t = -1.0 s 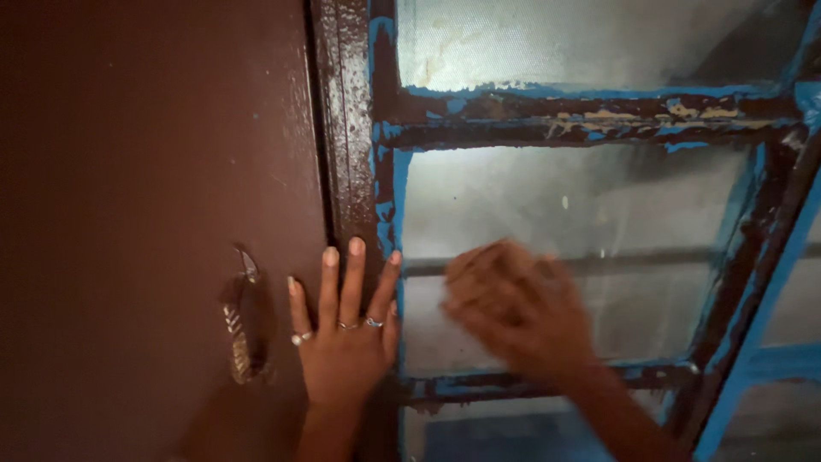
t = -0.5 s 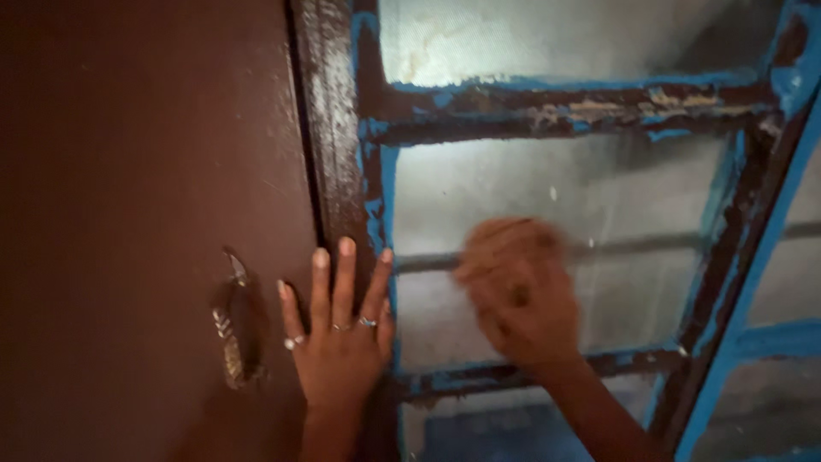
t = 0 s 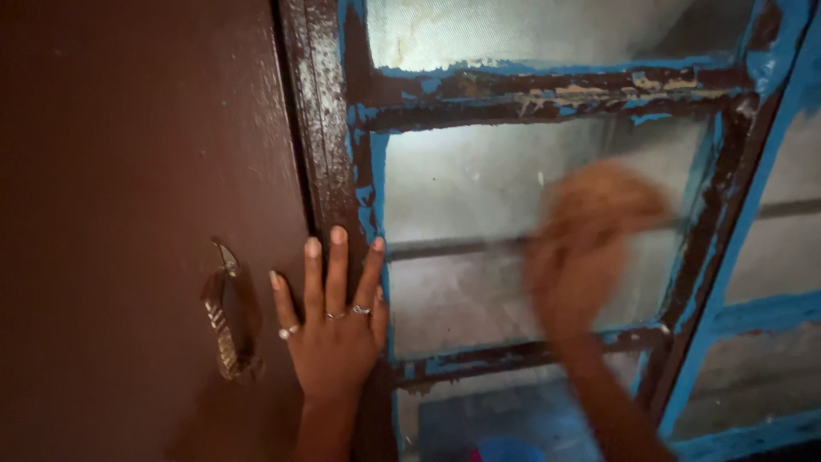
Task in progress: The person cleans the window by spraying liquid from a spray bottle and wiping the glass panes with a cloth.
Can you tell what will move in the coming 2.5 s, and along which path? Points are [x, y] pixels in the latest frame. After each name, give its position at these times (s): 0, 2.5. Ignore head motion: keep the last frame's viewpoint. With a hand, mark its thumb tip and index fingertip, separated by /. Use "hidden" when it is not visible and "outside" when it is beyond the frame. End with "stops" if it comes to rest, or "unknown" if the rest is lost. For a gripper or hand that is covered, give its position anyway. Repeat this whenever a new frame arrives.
crumpled brown cloth: [598, 216] [625, 222]
right hand: [553, 230]/[577, 202] [577, 236]/[615, 205]

